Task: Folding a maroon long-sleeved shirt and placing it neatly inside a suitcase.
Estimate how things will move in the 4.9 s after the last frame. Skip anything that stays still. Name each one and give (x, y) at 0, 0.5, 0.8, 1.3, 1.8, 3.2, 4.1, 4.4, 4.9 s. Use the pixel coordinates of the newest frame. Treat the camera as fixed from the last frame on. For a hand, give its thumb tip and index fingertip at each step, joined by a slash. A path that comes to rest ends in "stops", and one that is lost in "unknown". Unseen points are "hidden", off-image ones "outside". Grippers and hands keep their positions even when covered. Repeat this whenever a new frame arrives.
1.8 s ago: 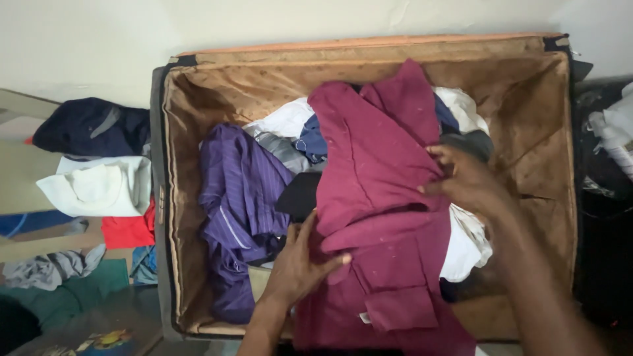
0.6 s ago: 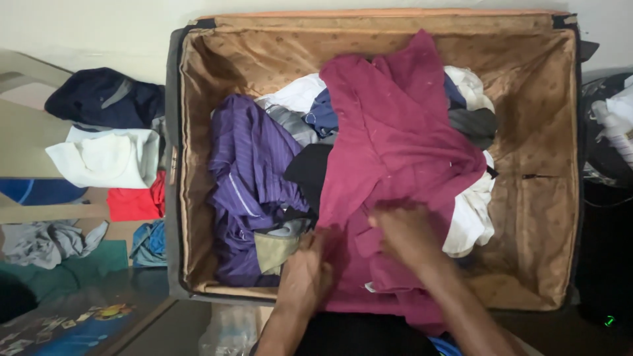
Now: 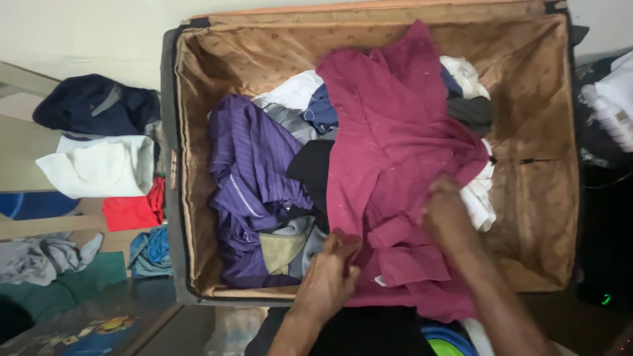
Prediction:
maroon long-sleeved shirt: (396, 168) (400, 168) (399, 169) (402, 167) (416, 169) (414, 168) (406, 163) (401, 158) (405, 167)
left hand: (355, 269)/(359, 244) (351, 273)/(360, 248) (347, 277)/(359, 247) (383, 296)/(399, 263) (387, 273)/(382, 255) (360, 252)/(369, 253) (347, 249)/(347, 256) (358, 254)/(354, 263) (380, 275)/(367, 255)
right hand: (436, 204)/(437, 198) (423, 228)/(426, 219) (436, 214)/(436, 178) (403, 172)/(402, 169) (417, 225)/(406, 217) (383, 274)/(365, 265) (385, 274)/(386, 279) (385, 253)/(385, 225) (395, 238)/(397, 229)

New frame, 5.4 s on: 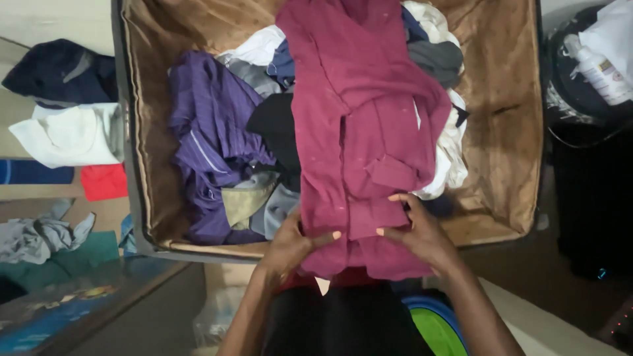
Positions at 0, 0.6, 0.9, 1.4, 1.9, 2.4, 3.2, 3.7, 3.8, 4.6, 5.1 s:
maroon long-sleeved shirt: (361, 119) (362, 111) (364, 121) (362, 120) (347, 145) (348, 140) (357, 121) (350, 113) (350, 117) (353, 117) (348, 114)
left hand: (339, 235)/(330, 204) (322, 222)/(311, 199) (334, 231)/(320, 208) (318, 242)/(328, 221) (303, 285)/(309, 264) (294, 246)/(286, 247) (315, 159)/(322, 149) (341, 84)/(344, 95) (358, 72)/(354, 93) (343, 45)/(339, 18) (339, 69)/(322, 49)
right hand: (379, 232)/(388, 201) (343, 245)/(351, 237) (375, 237)/(391, 212) (383, 236)/(406, 221) (365, 273)/(378, 254) (415, 212)/(422, 208) (452, 93)/(449, 113) (397, 122)/(407, 104) (374, 145)/(369, 128) (400, 122)/(407, 104) (359, 135)/(394, 100)

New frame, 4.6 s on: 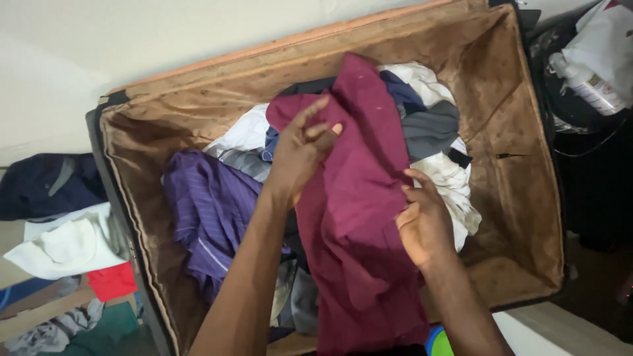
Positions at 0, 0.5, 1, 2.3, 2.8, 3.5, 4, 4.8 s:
maroon long-sleeved shirt: (361, 198) (356, 198) (355, 199) (354, 211) (348, 215) (358, 211) stops
left hand: (339, 133)/(329, 102) (339, 157)/(317, 136) (333, 225)/(322, 223) (368, 311)/(360, 263) (343, 344)/(322, 283) (340, 160)/(311, 122) (337, 131)/(329, 95) (335, 141)/(323, 107)
right hand: (408, 193)/(413, 173) (371, 217)/(399, 170) (366, 233)/(366, 229) (374, 269)/(388, 286) (370, 283)/(393, 242) (376, 175)/(382, 170) (392, 169)/(390, 163) (380, 170)/(399, 154)

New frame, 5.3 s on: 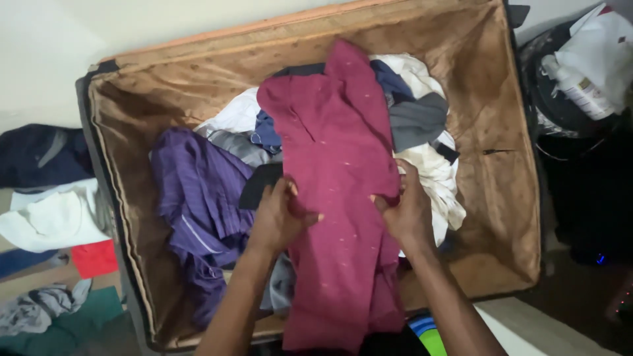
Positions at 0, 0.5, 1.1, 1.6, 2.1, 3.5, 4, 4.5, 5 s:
maroon long-sleeved shirt: (341, 193) (337, 189) (345, 207) (350, 218) (350, 218) (352, 222) (343, 167) (336, 162) (340, 165)
left hand: (317, 217)/(293, 193) (328, 274)/(295, 253) (330, 308)/(301, 258) (327, 324)/(328, 292) (323, 348)/(342, 320) (327, 336)/(322, 335) (319, 263)/(306, 266) (316, 267)/(311, 258) (322, 276)/(303, 246)
right hand: (373, 200)/(398, 161) (369, 265)/(381, 247) (393, 301)/(395, 250) (402, 312)/(386, 306) (401, 322)/(389, 311) (425, 289)/(415, 281) (397, 255)/(403, 244) (385, 255)/(391, 243) (387, 253)/(392, 245)

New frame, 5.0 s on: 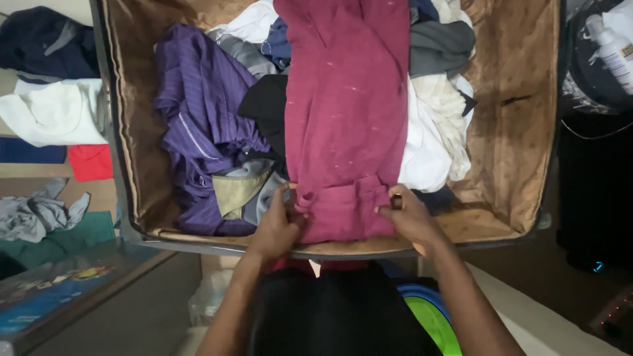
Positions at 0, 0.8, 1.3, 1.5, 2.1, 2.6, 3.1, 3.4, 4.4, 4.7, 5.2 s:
maroon long-sleeved shirt: (346, 109) (340, 112) (339, 98) (339, 88) (341, 92) (337, 90) (336, 117) (336, 128) (334, 81) (336, 59) (335, 62)
left hand: (306, 219)/(291, 186) (279, 237)/(299, 194) (289, 171)/(291, 165) (304, 165)/(297, 163) (301, 169)/(297, 170) (289, 163)/(291, 147) (276, 188)/(294, 177) (271, 199)/(296, 184) (285, 106)/(276, 85) (281, 74)/(242, 45) (293, 90)/(306, 62)
right hand: (377, 210)/(384, 204) (386, 245)/(372, 199) (385, 163)/(386, 168) (386, 153)/(388, 165) (373, 160)/(381, 155) (384, 153)/(403, 131) (400, 190)/(378, 176) (388, 218)/(376, 172) (374, 106)/(383, 112) (378, 72)/(400, 57) (369, 77)/(374, 74)

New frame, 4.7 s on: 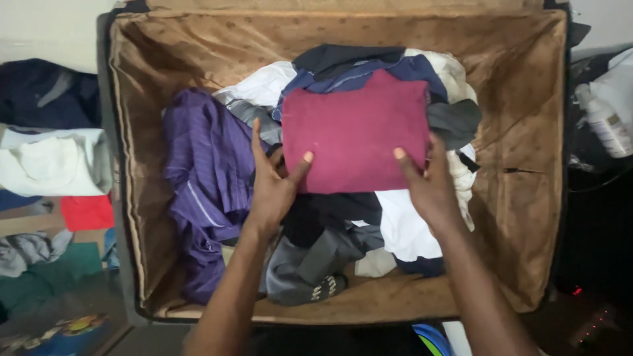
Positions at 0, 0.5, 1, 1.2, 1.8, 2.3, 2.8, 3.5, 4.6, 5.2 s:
maroon long-sleeved shirt: (356, 136) (355, 139) (352, 144) (345, 158) (271, 212) (289, 185) (325, 220) (319, 200) (374, 234) (344, 185)
left hand: (303, 153)/(260, 119) (315, 169)/(330, 147) (312, 203)/(324, 153) (302, 203)/(314, 161) (256, 223)/(261, 211) (249, 184)/(262, 166) (261, 209)/(277, 204) (280, 168)/(246, 151) (198, 185)/(209, 167) (210, 179)/(208, 160)
right hand: (398, 151)/(418, 132) (389, 153)/(391, 145) (380, 166)/(396, 145) (369, 193)/(374, 175) (306, 292)/(278, 272) (387, 226)/(372, 198) (386, 188)/(380, 184) (348, 250)/(345, 187) (527, 202)/(524, 173) (485, 174)/(483, 151)

